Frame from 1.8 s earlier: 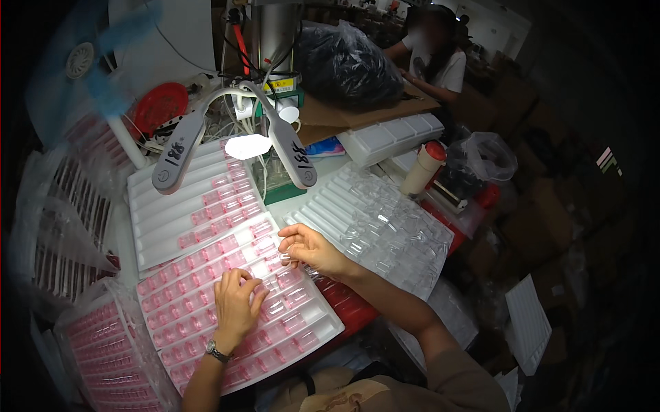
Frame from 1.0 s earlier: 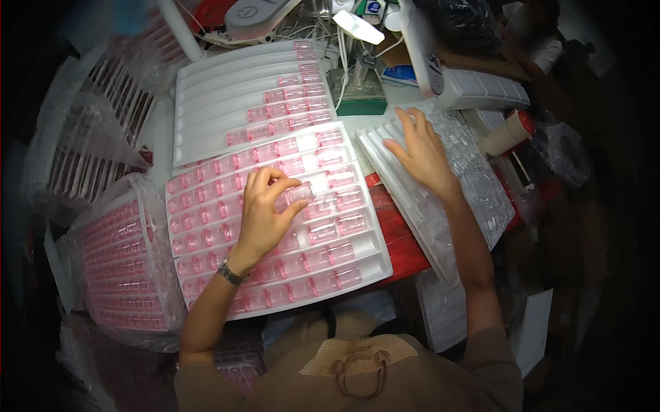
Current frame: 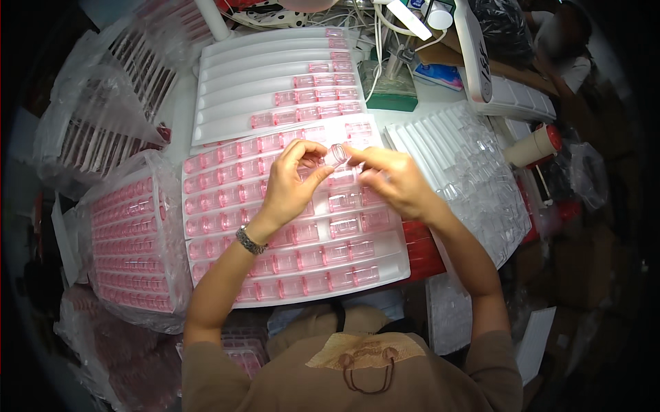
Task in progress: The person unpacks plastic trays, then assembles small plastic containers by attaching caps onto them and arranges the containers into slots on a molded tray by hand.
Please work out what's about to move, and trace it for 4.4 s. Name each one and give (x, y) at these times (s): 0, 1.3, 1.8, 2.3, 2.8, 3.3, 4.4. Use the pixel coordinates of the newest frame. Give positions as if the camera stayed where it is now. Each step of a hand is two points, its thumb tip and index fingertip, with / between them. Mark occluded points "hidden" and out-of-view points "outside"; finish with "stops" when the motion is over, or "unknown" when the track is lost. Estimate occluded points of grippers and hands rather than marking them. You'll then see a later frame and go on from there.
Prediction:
pink plastic container: hidden (295, 133) (307, 139) (299, 133) (312, 135) stops
pink plastic container: hidden hidden (295, 160) (295, 160) (310, 158) (311, 156) (316, 155)
pink plastic container: hidden (296, 182) (296, 182) (296, 182) hidden hidden (318, 179)
clear plastic cap: hidden (470, 120) (384, 123) hidden hidden hidden hidden
clear plastic cap: hidden hidden hidden (405, 127) (345, 143) hidden hidden
left hand: (330, 167)/(324, 154) (307, 141)/(304, 125) (305, 151)/(307, 135) (302, 143)/(300, 129) (313, 171)/(314, 153) (311, 165)/(311, 150) (319, 190)/(315, 174)
right hand: (364, 162)/(364, 141) (467, 127)/(472, 121) (397, 117)/(398, 136) (399, 126)/(408, 118) (345, 143)/(344, 123) (430, 134)/(434, 124) (456, 176)/(457, 163)

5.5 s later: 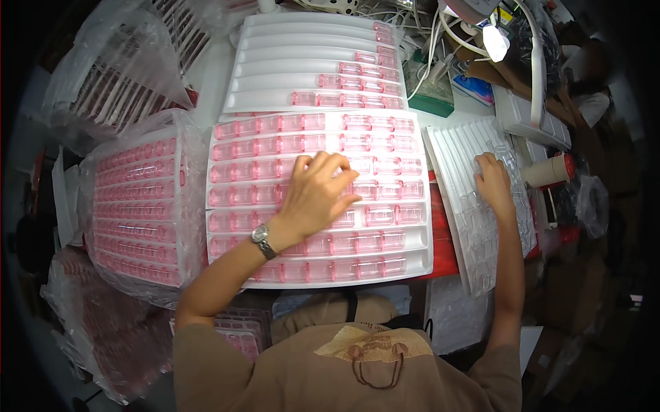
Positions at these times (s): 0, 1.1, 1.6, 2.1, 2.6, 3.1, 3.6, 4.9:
pink plastic container: (313, 143) hidden (332, 138) stops
pink plastic container: (312, 122) (312, 122) (312, 122) (313, 121) (314, 120) (343, 136) (331, 121) (331, 121)
clear plastic cap: hidden (386, 129) (339, 129) hidden hidden hidden hidden hidden
clear plastic cap: hidden hidden hidden hidden (489, 130) (355, 132) hidden hidden
clear plastic cap: hidden hidden hidden hidden hidden hidden (496, 169) (477, 150)
left hand: (348, 196)/(347, 176) (334, 170)/(334, 154) (334, 151)/(328, 139) (334, 153)/(332, 137) (321, 135)/(322, 118) (338, 142)/(341, 130) (307, 132)/(305, 118) (294, 130)/(292, 112)
right hand: (482, 170)/(482, 155) (396, 121)/(384, 120) (346, 134)/(347, 113) (484, 151)/(486, 141) (481, 134)/(483, 124) (383, 151)/(384, 127) (496, 169)/(494, 160) (473, 155)/(473, 147)

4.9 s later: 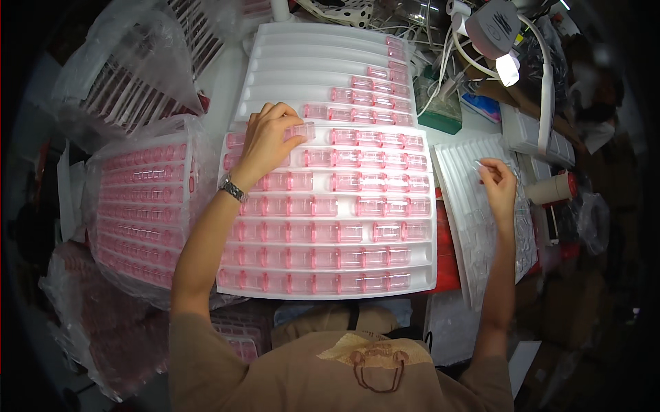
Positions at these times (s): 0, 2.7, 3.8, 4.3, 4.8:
pink plastic container: (301, 132) hidden (319, 136) stops
pink plastic container: hidden (331, 153) (298, 136) stops
clear plastic cap: hidden (365, 137) (324, 189) stops
left hand: (305, 143)/(304, 124) (339, 167)/(332, 147) (294, 138)/(294, 123) (264, 133)/(265, 119) (250, 162)/(250, 150)
right hand: (478, 173)/(478, 165) (367, 135)/(369, 127) (426, 341)/(430, 336) (428, 346)/(432, 348) (416, 266)/(417, 257)

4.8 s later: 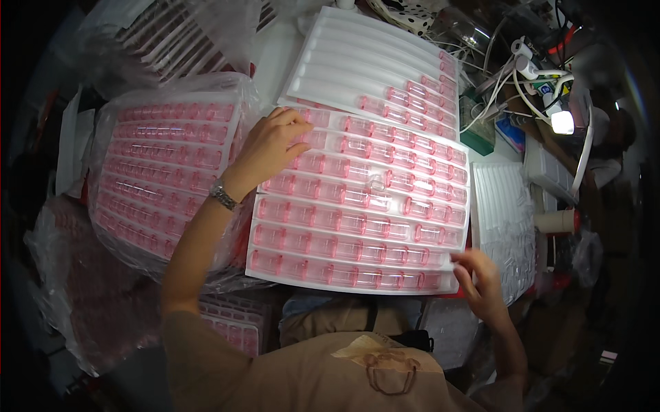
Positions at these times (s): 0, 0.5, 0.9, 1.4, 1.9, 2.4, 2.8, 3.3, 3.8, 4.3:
pink plastic container: (317, 118) (317, 118) (317, 118) (326, 118) (334, 119) (344, 121) stops
pink plastic container: (308, 138) (338, 164) (363, 182) (362, 147) stops
pink plastic container: hidden hidden (295, 134) (325, 138) (333, 142) (356, 145) (335, 141) stops
pink plastic container: hidden (298, 114) (298, 114) (298, 114) (298, 114) (298, 114) (300, 112) (374, 146) (314, 117) (315, 116)
pink plastic container: hidden hidden hidden hidden hidden hidden hidden (301, 132) (307, 136) (313, 141)
clear plastic cap: (376, 183) (384, 179) (386, 167) hidden hidden hidden hidden hidden hidden hidden
clear plastic cap: hidden hidden hidden (543, 220) (515, 215) hidden hidden hidden hidden hidden
left hand: (306, 140)/(308, 127) (332, 173)/(333, 153) (362, 197)/(362, 169) (321, 147)/(331, 132) (333, 132)/(341, 112) (360, 157)/(365, 139) (310, 119)/(314, 104) (377, 166)/(371, 138) (311, 121)/(317, 107) (318, 156)/(322, 134)
right hand: (450, 274)/(452, 265) (388, 189)/(387, 181) (394, 176)/(397, 169) (535, 219)/(537, 210) (511, 217)/(508, 212) (475, 206)/(486, 184) (507, 226)/(514, 219) (391, 148)/(398, 126) (506, 220)/(512, 216) (456, 171)/(444, 168)

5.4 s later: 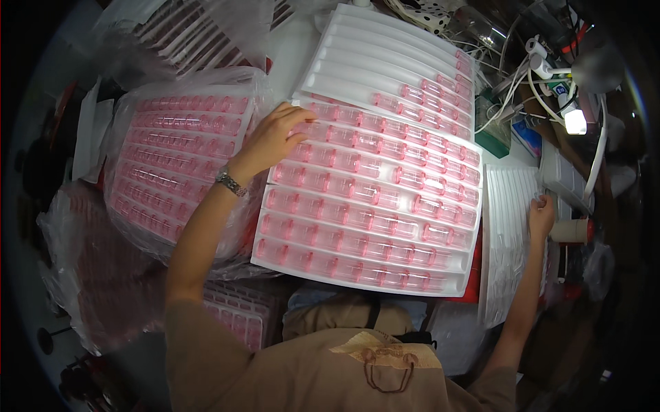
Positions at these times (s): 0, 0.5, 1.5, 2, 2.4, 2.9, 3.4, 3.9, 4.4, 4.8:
pink plastic container: (367, 167) (370, 167) (387, 171) stops
pink plastic container: (343, 161) (340, 161) (335, 162) (325, 162) (365, 168) (397, 244) (362, 165) stops
pink plastic container: hidden hidden hidden hidden hidden (333, 155) (359, 186) (378, 210) (334, 159) (334, 159)
pink plastic container: hidden hidden hidden hidden (304, 152) (304, 152) (304, 152) (304, 152) (309, 155) (321, 180)
clear plastic cap: (539, 202) (451, 172) hidden hidden hidden hidden hidden hidden hidden hidden
clear plastic cap: hidden hidden hidden hidden hidden hidden hidden hidden (513, 240) (434, 204)
left hand: (303, 134)/(311, 116) (374, 177)/(379, 161) (343, 171)/(351, 149) (331, 176)/(332, 152) (366, 181)/(371, 157) (389, 241)/(411, 223) (339, 169)/(351, 146) (369, 223)/(376, 203) (311, 162)/(318, 145) (323, 190)/(331, 167)
right hand: (534, 201)/(541, 197) (451, 175)/(451, 161) (522, 235)/(522, 231) (508, 199)/(512, 188) (490, 177)/(492, 159) (417, 247)/(411, 213) (504, 243)/(507, 243) (394, 208)/(401, 202) (517, 240)/(520, 236) (437, 199)/(439, 196)

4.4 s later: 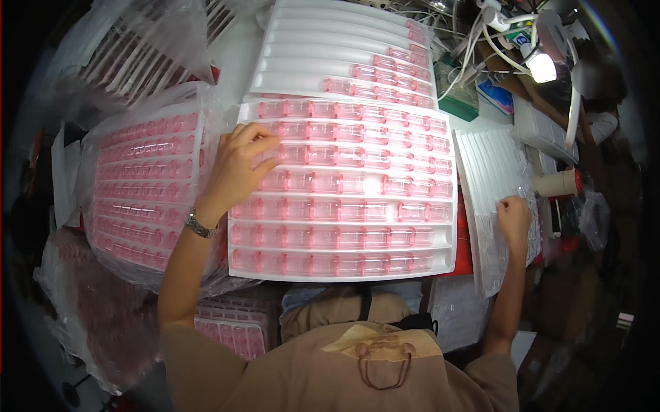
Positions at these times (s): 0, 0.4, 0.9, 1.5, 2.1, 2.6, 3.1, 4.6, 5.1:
pink plastic container: (265, 156) (278, 180) (257, 158) (266, 154) stops
pink plastic container: (352, 183) (352, 183) (352, 183) (355, 184) (380, 216) (405, 218) (402, 187) (402, 187) hidden
clear plastic cap: (501, 204) (404, 182) hidden hidden hidden hidden hidden hidden hidden
clear plastic cap: hidden hidden hidden hidden hidden hidden hidden (436, 173) (357, 168)
left hand: (272, 162)/(276, 144) (287, 188)/(290, 163) (249, 167)/(252, 147) (358, 194)/(361, 177) (382, 229)/(387, 203) (402, 233)/(409, 209) (365, 198)/(372, 175) (346, 196)/(352, 175) (359, 210)/(351, 186)
right hand: (505, 203)/(508, 199) (406, 177)/(408, 173) (513, 168)/(518, 165) (526, 191)/(527, 186) (377, 219)/(396, 199) (404, 192)/(400, 192) (510, 160)/(519, 157) (452, 165)/(439, 151) (361, 182)/(369, 177)

